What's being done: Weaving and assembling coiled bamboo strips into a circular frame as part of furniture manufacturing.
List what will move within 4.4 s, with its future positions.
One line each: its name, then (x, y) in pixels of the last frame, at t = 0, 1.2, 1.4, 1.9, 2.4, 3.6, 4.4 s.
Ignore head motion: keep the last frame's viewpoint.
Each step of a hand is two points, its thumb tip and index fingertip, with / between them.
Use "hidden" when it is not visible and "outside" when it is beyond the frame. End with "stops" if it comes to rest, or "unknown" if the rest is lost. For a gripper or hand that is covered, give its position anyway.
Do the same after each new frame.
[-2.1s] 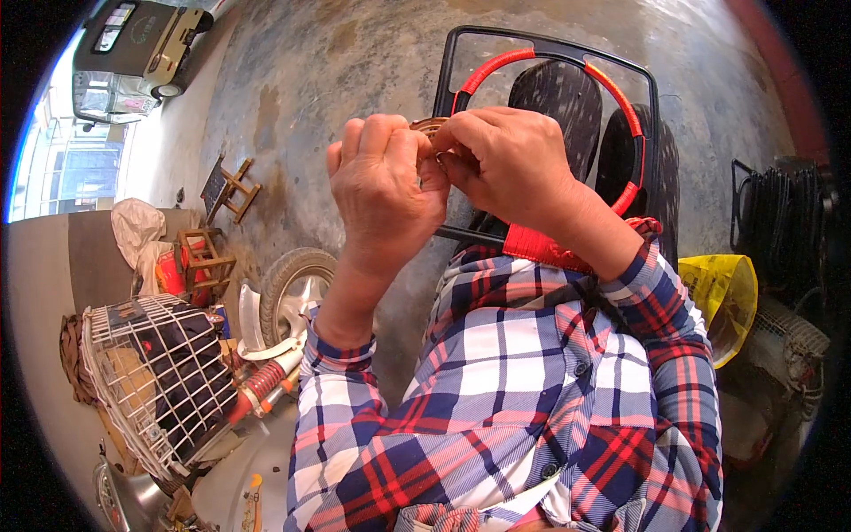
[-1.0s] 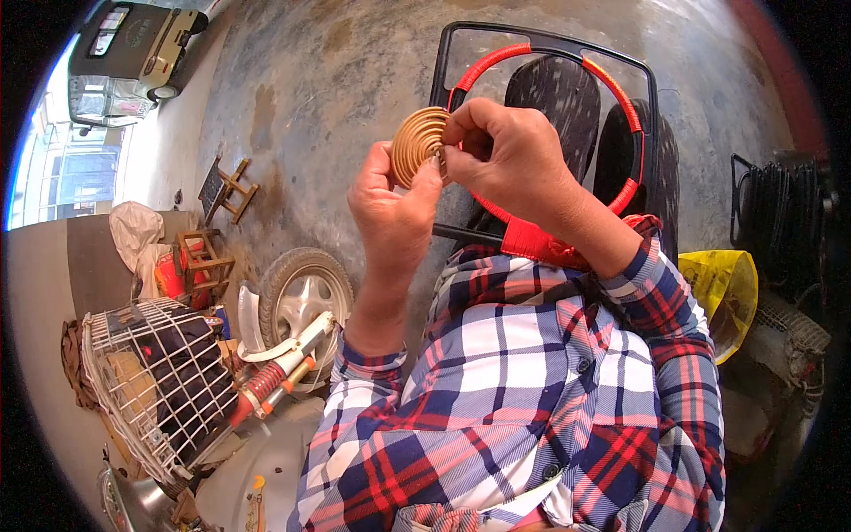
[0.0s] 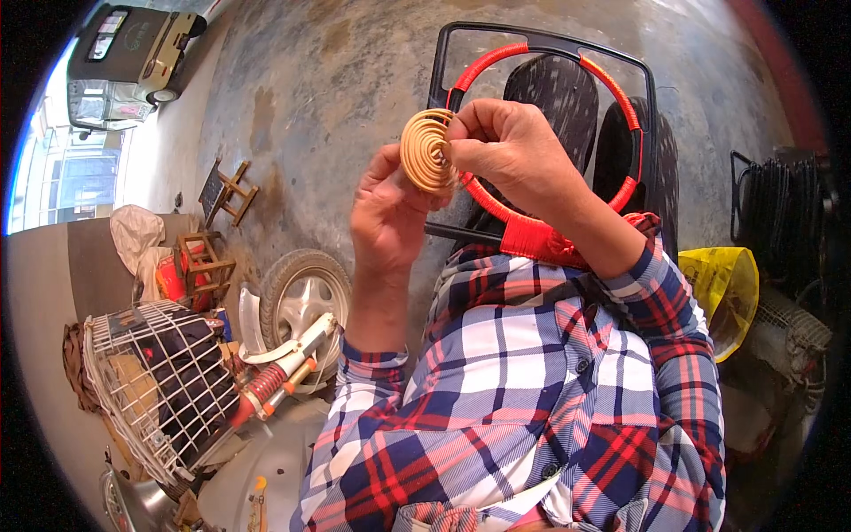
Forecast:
large tan spiral coil: (429, 152) (425, 162) (424, 162) (427, 162) (448, 146) (462, 136) (455, 146)
thin tan ring: hidden hidden (398, 178) (393, 166) (378, 183) (377, 164) (381, 119)
left hand: (381, 187)/(410, 137) (413, 177)/(416, 154) (369, 163)/(408, 141) (352, 160)/(398, 152) (362, 162)/(370, 154) (352, 173)/(368, 169) (368, 148)/(389, 134)
right hand: (452, 151)/(453, 151) (447, 159)/(452, 146) (445, 163)/(451, 150) (446, 162)/(453, 149) (461, 145)/(464, 138) (474, 132)/(474, 130) (470, 147)/(476, 140)

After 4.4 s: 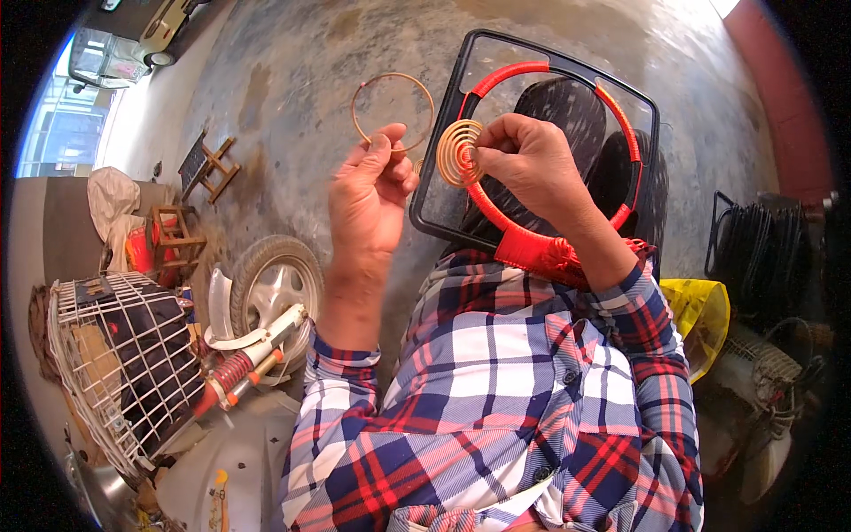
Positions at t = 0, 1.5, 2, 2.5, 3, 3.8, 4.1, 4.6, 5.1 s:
large tan spiral coil: (460, 152) (440, 177) (444, 180) (461, 194) (457, 188) (240, 276) (237, 280) (229, 286) (227, 299)
thin tan ring: (392, 112) (418, 108) (416, 109) (439, 114) (478, 90) (485, 94) (489, 93) (488, 100) (515, 93)
left hand: (375, 140)/(396, 129) (406, 134)/(418, 126) (404, 134)/(416, 126) (424, 135)/(442, 132) (425, 162)/(427, 131) (222, 276)/(213, 272) (221, 285)/(215, 280) (217, 289)/(209, 290) (211, 299)/(208, 295)
right hand: (476, 154)/(481, 149) (455, 190)/(464, 181) (477, 142)/(477, 146) (471, 138)/(469, 142) (501, 118)/(500, 129) (517, 118)/(511, 121) (520, 116)/(514, 119) (520, 120)/(513, 124) (543, 118)/(539, 124)

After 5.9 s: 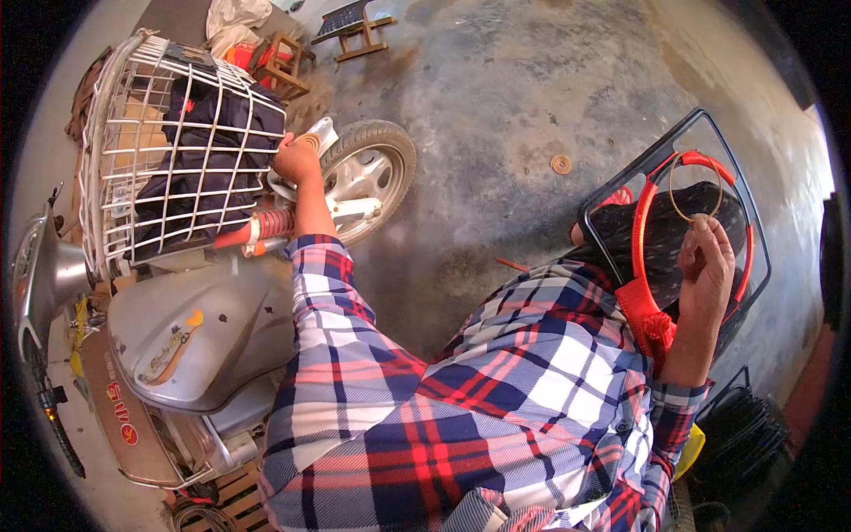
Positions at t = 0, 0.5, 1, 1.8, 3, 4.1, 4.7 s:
large tan spiral coil: (308, 142) (314, 144) (310, 139) (311, 142) (307, 144) (288, 155) (288, 155)
thin tan ring: (695, 188) (690, 187) (686, 185) (679, 183) (685, 188) (678, 205) (669, 222)
left hand: (291, 141)/(291, 135) (297, 142)/(294, 136) (298, 137)/(293, 134) (319, 144)/(296, 141) (326, 157)/(295, 146) (530, 177)/(530, 178) (550, 177)/(532, 162)

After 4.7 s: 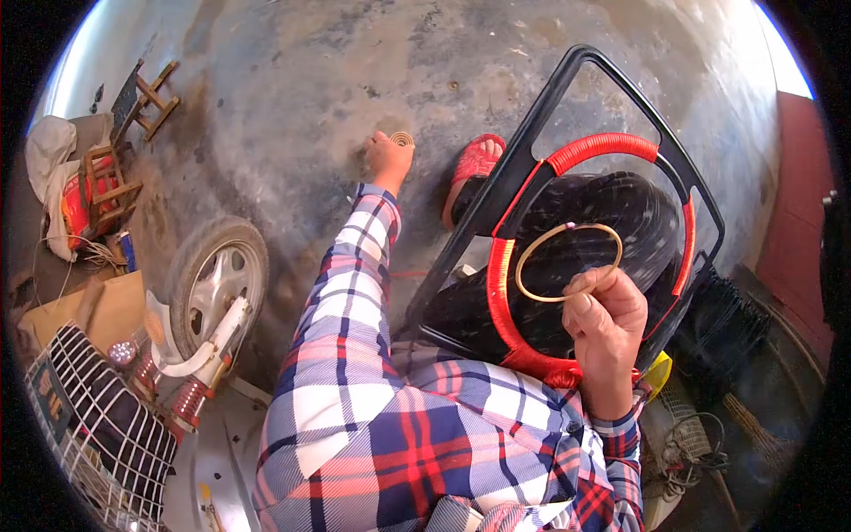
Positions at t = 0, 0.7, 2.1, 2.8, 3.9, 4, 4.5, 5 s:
thin tan ring: (569, 262) (589, 242) (577, 229) (623, 267) (642, 273) (643, 277) (621, 276) (616, 279)
small tan spiral coil: (402, 140) (435, 154) (407, 140) (602, 307) (636, 286) (636, 273) (674, 276) (683, 301)
left hand: (409, 144)/(383, 137) (430, 156)/(411, 142) (393, 129)/(391, 126) (548, 212)/(558, 163) (589, 203)/(591, 167) (577, 188)/(577, 162) (606, 187)/(599, 168) (609, 209)/(602, 192)
right hand: (577, 298)/(577, 288) (594, 280)/(590, 277) (594, 272)/(584, 270) (631, 293)/(621, 294) (647, 302)/(637, 301) (649, 306)/(638, 305) (630, 301)/(620, 301) (626, 305)/(620, 305)

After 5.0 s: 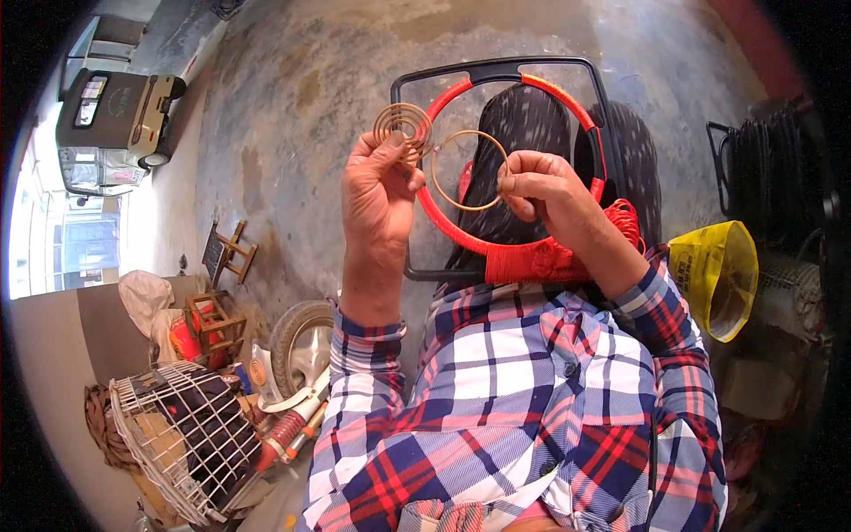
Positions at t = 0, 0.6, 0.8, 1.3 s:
left hand: (392, 139)/(388, 136) (398, 135)/(390, 135) (397, 137)/(391, 137) (404, 126)/(402, 125)

